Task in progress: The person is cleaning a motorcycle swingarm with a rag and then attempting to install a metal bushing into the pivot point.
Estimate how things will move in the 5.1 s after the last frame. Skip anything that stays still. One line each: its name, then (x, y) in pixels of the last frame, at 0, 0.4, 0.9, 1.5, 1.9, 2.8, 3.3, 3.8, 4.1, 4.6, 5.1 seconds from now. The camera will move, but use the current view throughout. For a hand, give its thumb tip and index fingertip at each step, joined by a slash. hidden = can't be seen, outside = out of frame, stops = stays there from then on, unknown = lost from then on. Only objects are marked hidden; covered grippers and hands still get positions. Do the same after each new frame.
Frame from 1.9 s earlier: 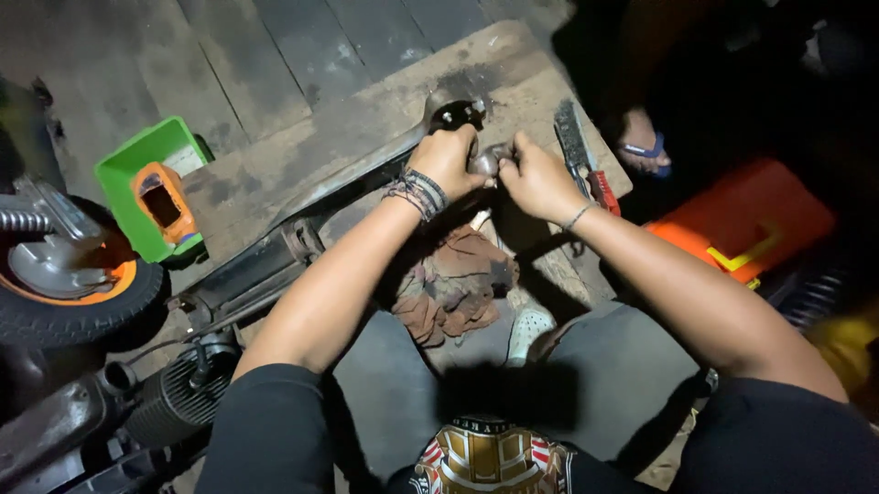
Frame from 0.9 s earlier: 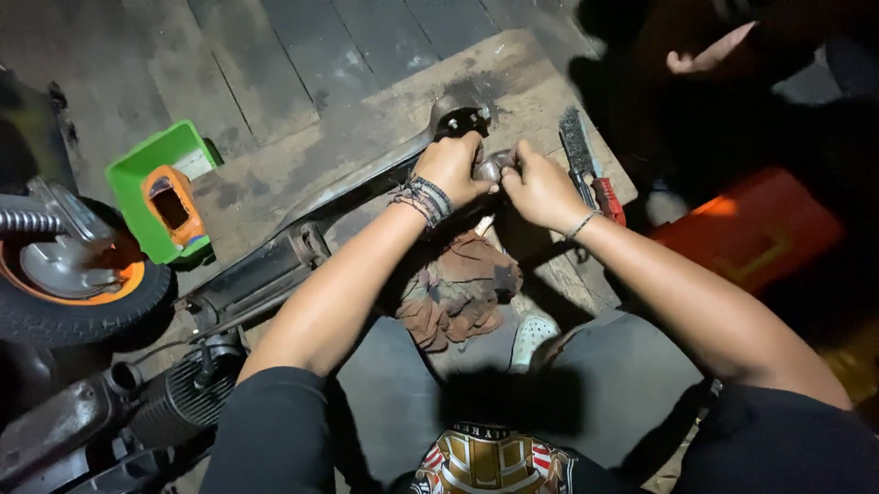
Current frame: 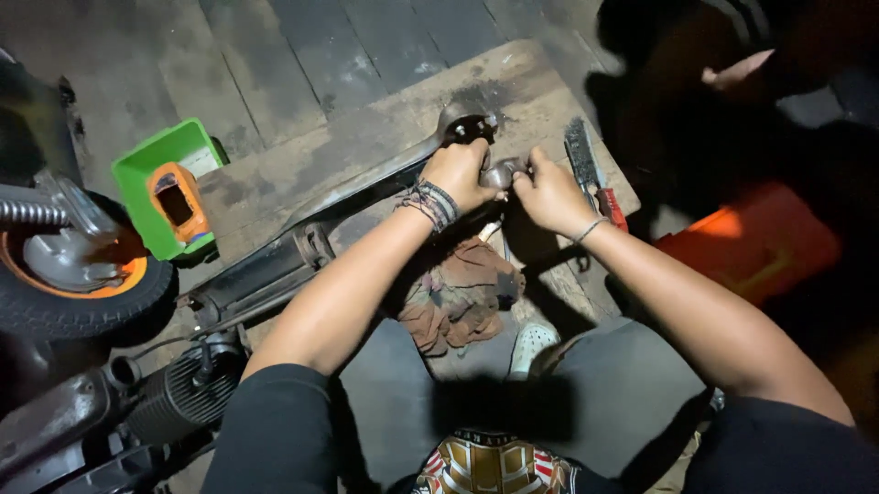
left hand: (497, 192)/(480, 166) (497, 189)/(481, 167) (496, 189)/(481, 168) (496, 184)/(482, 166) (494, 190)/(481, 168) (495, 189)/(496, 156) (497, 190)/(498, 153) (495, 188)/(495, 156) stops

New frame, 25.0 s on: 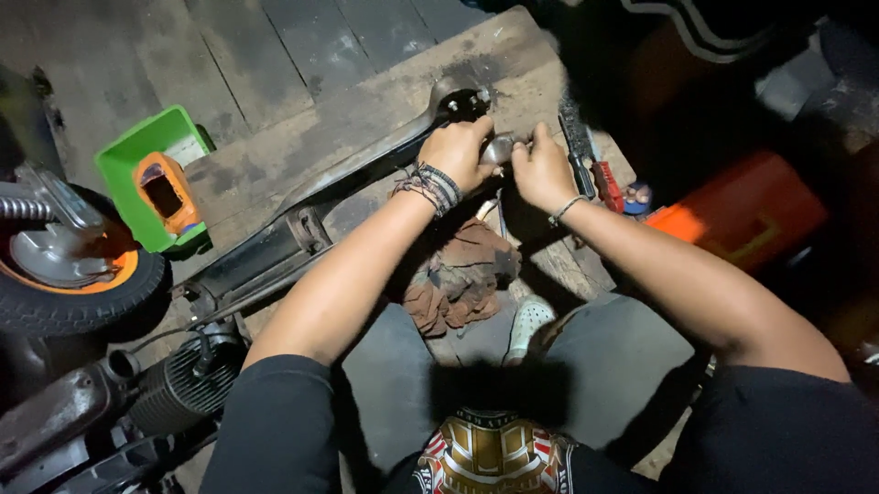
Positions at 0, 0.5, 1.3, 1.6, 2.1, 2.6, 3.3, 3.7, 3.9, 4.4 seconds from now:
metal motorcycle swingarm: (343, 184) (339, 200) (330, 218) (330, 226) (347, 219) (347, 219) (347, 219) (337, 220) (338, 219) (343, 209)
small dark piece of sandpaper: (522, 140) (515, 142) (395, 169) (364, 180) (409, 178) (369, 203) (357, 232) (438, 203) (425, 234) (388, 245)
left hand: (489, 166)/(488, 131) (468, 176)/(454, 123) (305, 186)/(265, 162) (339, 241)/(308, 218) (370, 248)/(360, 236) (349, 209)/(347, 204) (346, 221)/(332, 210) (331, 247)/(334, 229) (353, 276)/(346, 254) (351, 263)/(332, 233)
right hand: (518, 146)/(526, 139) (508, 149)/(516, 139) (417, 191)/(408, 165) (372, 202)/(365, 181) (422, 198)/(409, 170) (380, 222)/(362, 204) (353, 268)/(355, 223) (426, 219)/(442, 181) (421, 237)/(417, 227) (383, 249)/(394, 255)

